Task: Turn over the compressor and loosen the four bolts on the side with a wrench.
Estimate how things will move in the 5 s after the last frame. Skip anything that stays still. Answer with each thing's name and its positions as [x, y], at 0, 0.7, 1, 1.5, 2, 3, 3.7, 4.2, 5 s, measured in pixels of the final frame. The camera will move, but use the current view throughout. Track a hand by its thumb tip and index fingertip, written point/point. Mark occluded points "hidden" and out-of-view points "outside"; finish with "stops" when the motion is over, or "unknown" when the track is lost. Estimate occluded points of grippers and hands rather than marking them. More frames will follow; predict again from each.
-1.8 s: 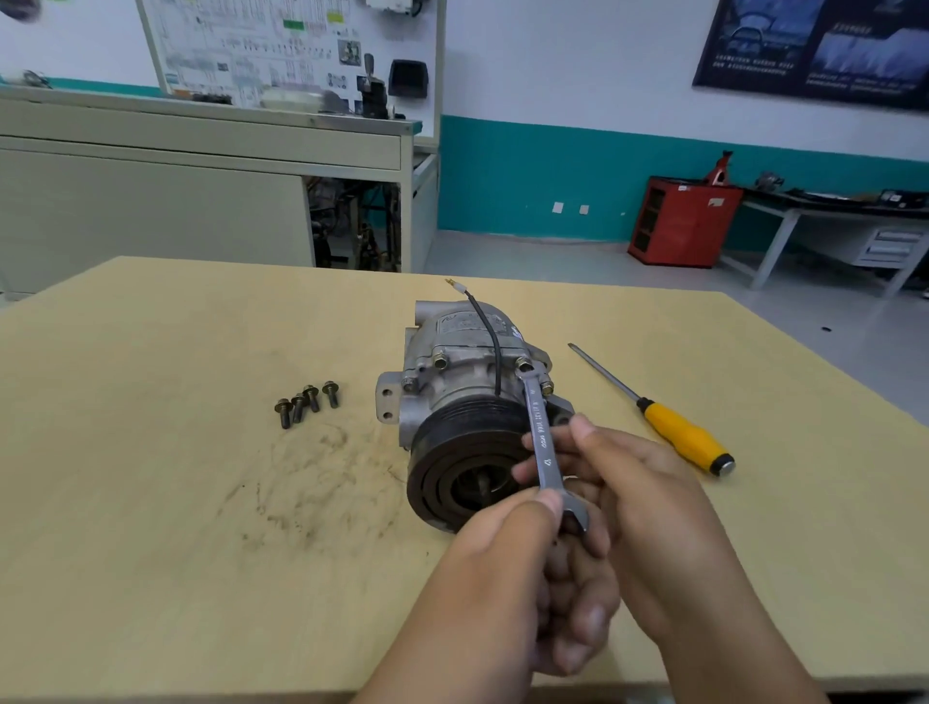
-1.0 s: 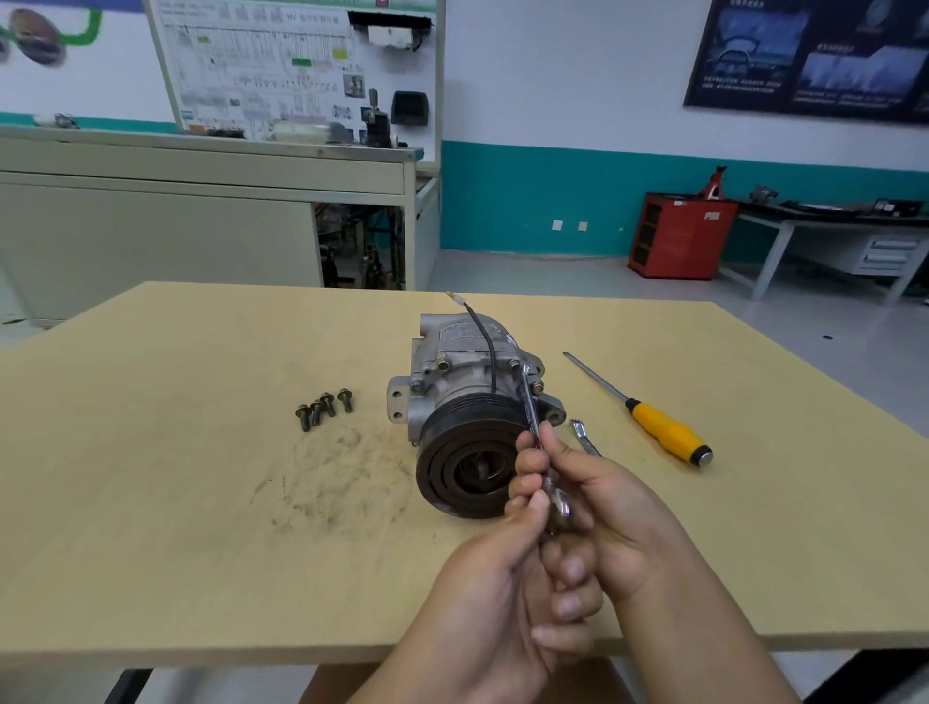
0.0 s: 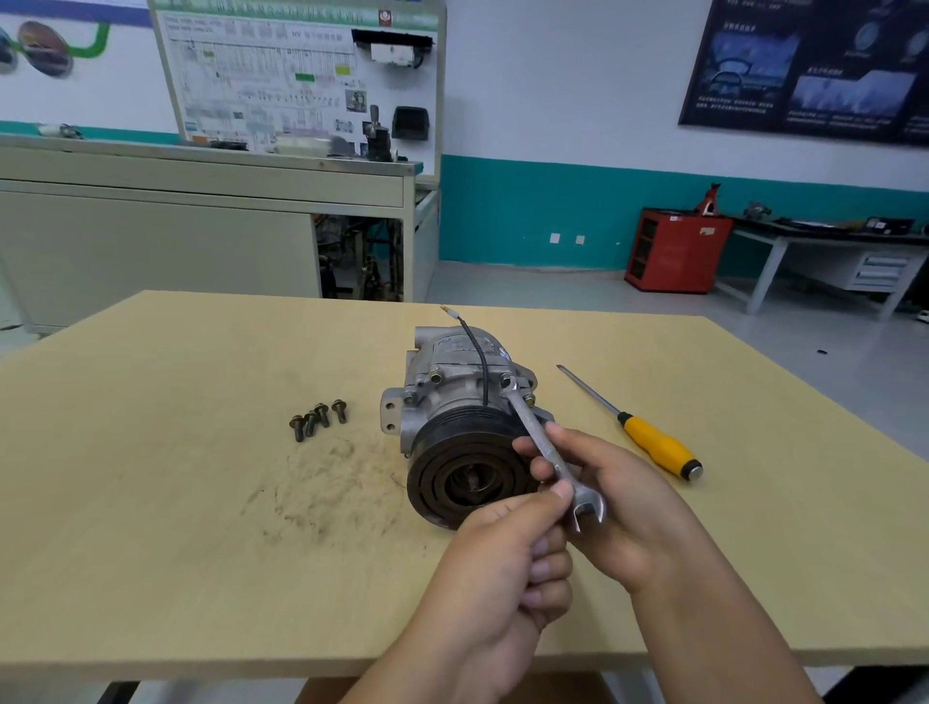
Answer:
silver open-end wrench: [549, 450] [547, 441] [530, 442] [521, 438] [518, 439] [536, 453] [545, 446] [532, 443] [528, 460]
left hand: [578, 487]/[562, 505] [583, 450]/[571, 474] [554, 448]/[568, 483] [541, 455]/[533, 456] [521, 451]/[553, 480] [553, 478]/[555, 494] [570, 470]/[571, 479] [556, 444]/[546, 466] [541, 458]/[578, 497]
right hand: [534, 425]/[507, 452] [525, 417]/[516, 435] [510, 421]/[528, 449] [517, 425]/[488, 426] [514, 420]/[487, 433] [521, 437]/[520, 465] [530, 422]/[518, 445] [514, 421]/[515, 444] [513, 439]/[508, 467]

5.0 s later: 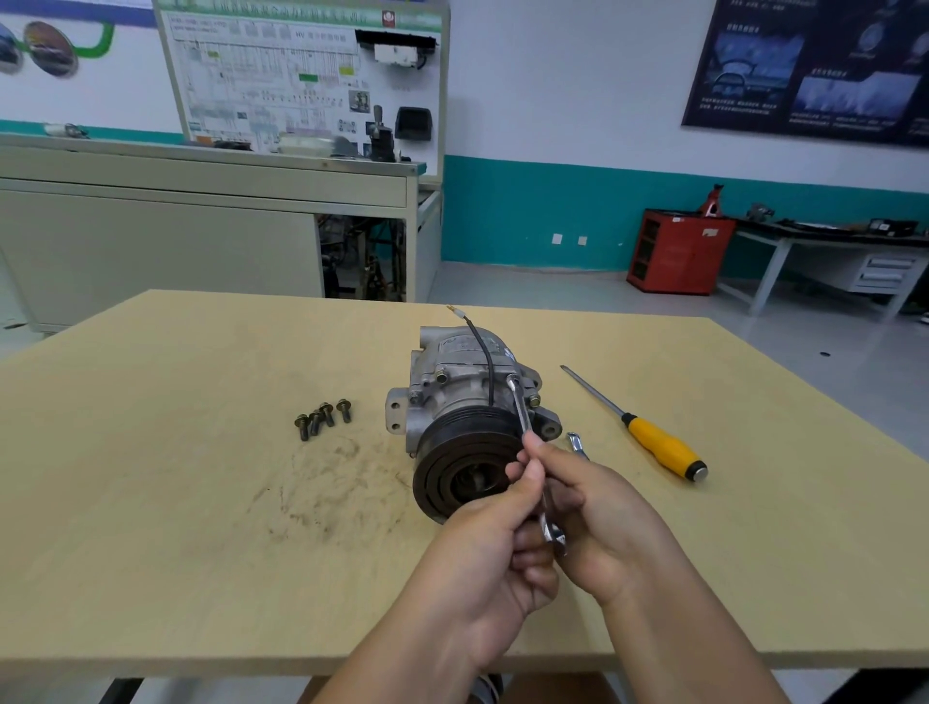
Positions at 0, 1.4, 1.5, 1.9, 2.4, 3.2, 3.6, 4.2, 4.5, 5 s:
left hand: [547, 458]/[585, 497] [540, 451]/[569, 487] [537, 452]/[565, 492] [543, 447]/[575, 489] [553, 454]/[587, 482] [536, 451]/[573, 486] [531, 451]/[567, 495] [539, 457]/[593, 510] [547, 462]/[575, 480] [547, 449]/[560, 479]
right hand: [520, 439]/[514, 467] [509, 429]/[493, 461] [515, 429]/[483, 456] [521, 431]/[507, 462] [536, 441]/[502, 454] [521, 430]/[497, 450] [516, 429]/[497, 458] [520, 445]/[497, 456] [532, 446]/[507, 458] [530, 426]/[516, 458]

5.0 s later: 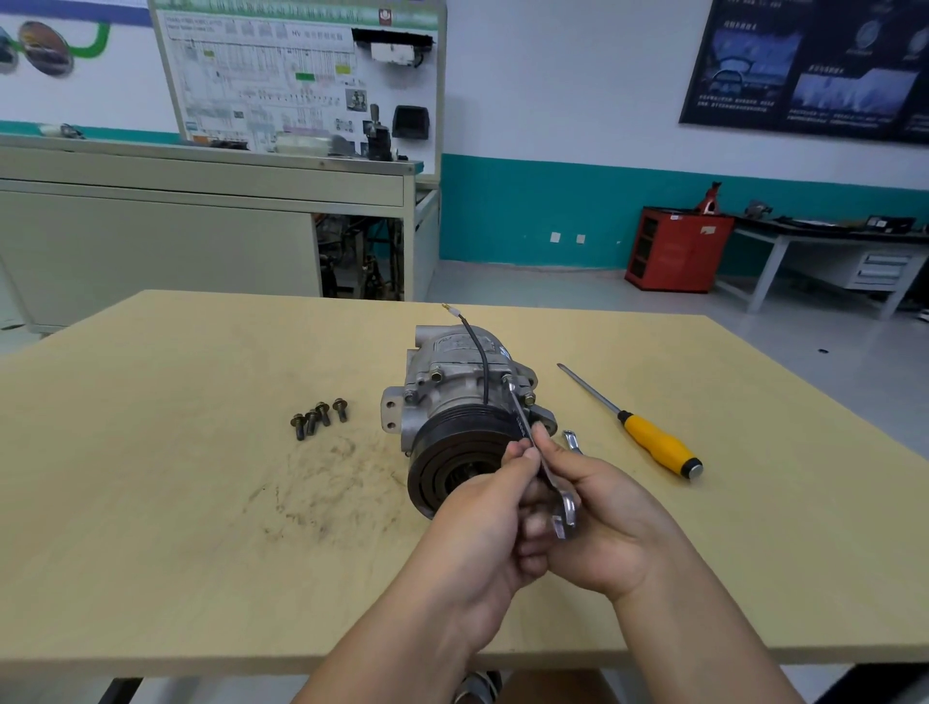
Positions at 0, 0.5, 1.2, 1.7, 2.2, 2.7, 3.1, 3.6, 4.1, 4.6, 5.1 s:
silver open-end wrench: [537, 453] [528, 463] [522, 461] [518, 459] [507, 442] [530, 453] [534, 456] [524, 456] [569, 452] [569, 453] [575, 440]
left hand: [540, 446]/[552, 476] [534, 458]/[560, 507] [532, 462]/[562, 529] [529, 455]/[541, 512] [510, 437]/[520, 488] [535, 441]/[557, 500] [542, 449]/[580, 523] [528, 447]/[545, 507] [596, 473]/[639, 544] [594, 458]/[641, 518] [599, 446]/[646, 503]
right hand: [522, 424]/[508, 456] [509, 438]/[497, 459] [513, 427]/[501, 460] [508, 420]/[488, 452] [508, 414]/[464, 433] [515, 423]/[504, 449] [521, 429]/[505, 452] [512, 424]/[495, 446] [548, 420]/[545, 464] [541, 420]/[540, 464] [542, 412]/[551, 452]

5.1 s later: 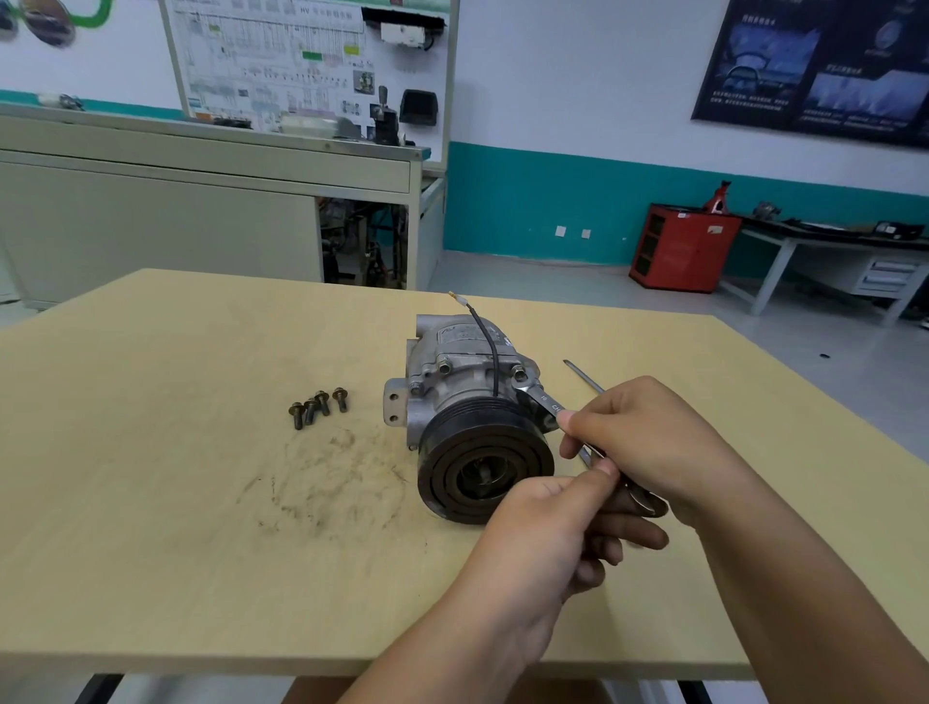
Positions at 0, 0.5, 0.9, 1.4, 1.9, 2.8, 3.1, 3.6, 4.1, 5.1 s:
silver open-end wrench: [589, 443] [589, 434] [590, 442] [589, 431] [585, 432] [551, 437] [542, 452] [561, 457] [571, 456] [570, 450]
left hand: [615, 450]/[667, 514] [617, 449]/[664, 501] [618, 450]/[669, 515] [614, 439]/[665, 500] [631, 456]/[648, 464] [581, 444]/[596, 478] [559, 460]/[594, 488] [585, 476]/[613, 490] [624, 473]/[640, 500] [601, 431]/[626, 466]
right hand: [554, 411]/[562, 454] [553, 407]/[564, 452] [552, 411]/[563, 453] [555, 406]/[561, 444] [555, 421]/[540, 451] [524, 417]/[550, 453] [513, 425]/[520, 466] [542, 429]/[532, 462] [542, 429]/[543, 466] [541, 421]/[543, 449]

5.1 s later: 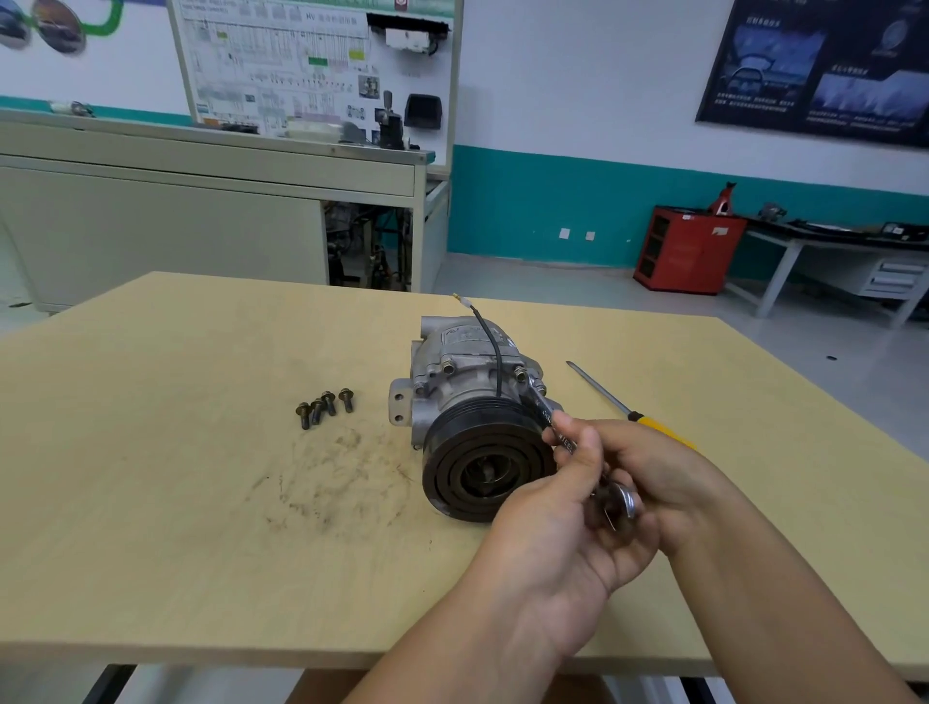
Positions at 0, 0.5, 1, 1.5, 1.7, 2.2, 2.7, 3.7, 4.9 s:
silver open-end wrench: [572, 449] [565, 441] [551, 448] [558, 453] [555, 457] [571, 455] [561, 441] [558, 457] [617, 439]
left hand: [602, 429]/[626, 464] [594, 430]/[618, 462] [570, 440]/[614, 473] [575, 453]/[602, 478] [571, 440]/[612, 473] [585, 453]/[630, 473] [589, 428]/[618, 455] [561, 453]/[612, 466] [506, 357]/[517, 389]
right hand: [543, 420]/[546, 447] [543, 407]/[566, 440] [518, 417]/[558, 445] [536, 428]/[535, 460] [531, 433]/[563, 465] [548, 429]/[543, 463] [531, 416]/[583, 452] [531, 425]/[560, 458] [600, 416]/[597, 427]

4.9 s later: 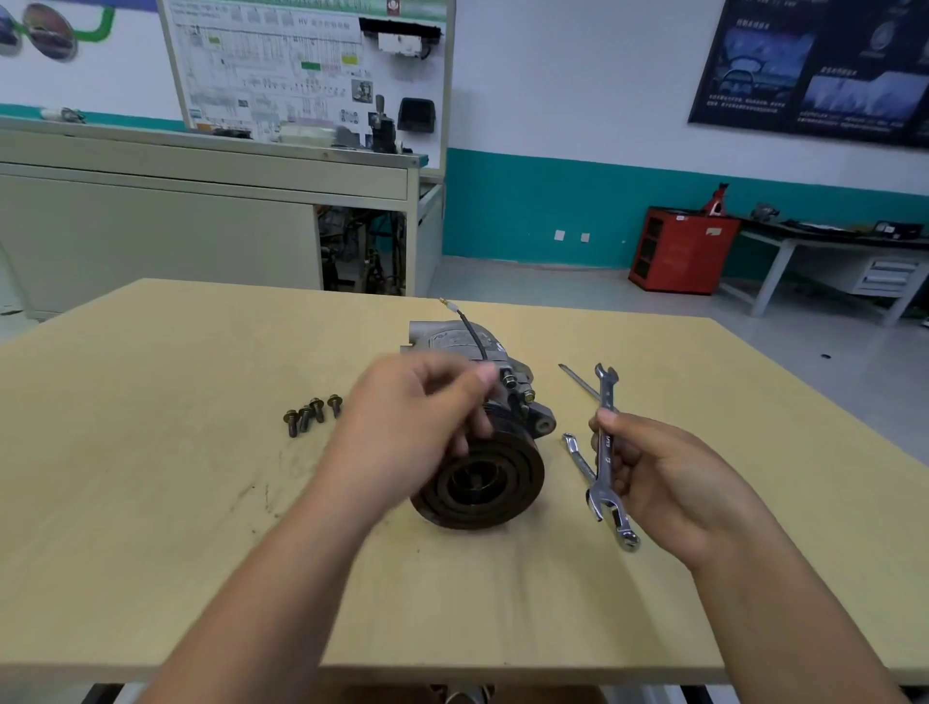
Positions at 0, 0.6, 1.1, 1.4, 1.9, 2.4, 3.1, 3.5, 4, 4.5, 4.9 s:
silver open-end wrench: [604, 443] [602, 465] [584, 465] [570, 470] [550, 468] [508, 465] [417, 468] [418, 461] stops
dark flange bolt: [511, 380] [521, 375] [523, 382] [414, 375] [304, 470] [297, 470] [283, 471] stops
left hand: [489, 362]/[500, 395] [518, 388]/[533, 360] [525, 385]/[532, 366] [412, 374]/[417, 367] [305, 448]/[300, 480] [317, 416]/[295, 427] [429, 502]/[437, 572] [418, 509]/[424, 578] [423, 492]/[403, 566] [406, 497]/[403, 557] [403, 499]/[401, 559]
right hand: [587, 420]/[583, 431] [584, 438]/[578, 455] [570, 443]/[555, 456] [556, 447]/[538, 461] [536, 443]/[517, 458] [500, 440]/[473, 451] [417, 446]/[392, 466] [424, 443]/[398, 466] [415, 438]/[393, 469] stops

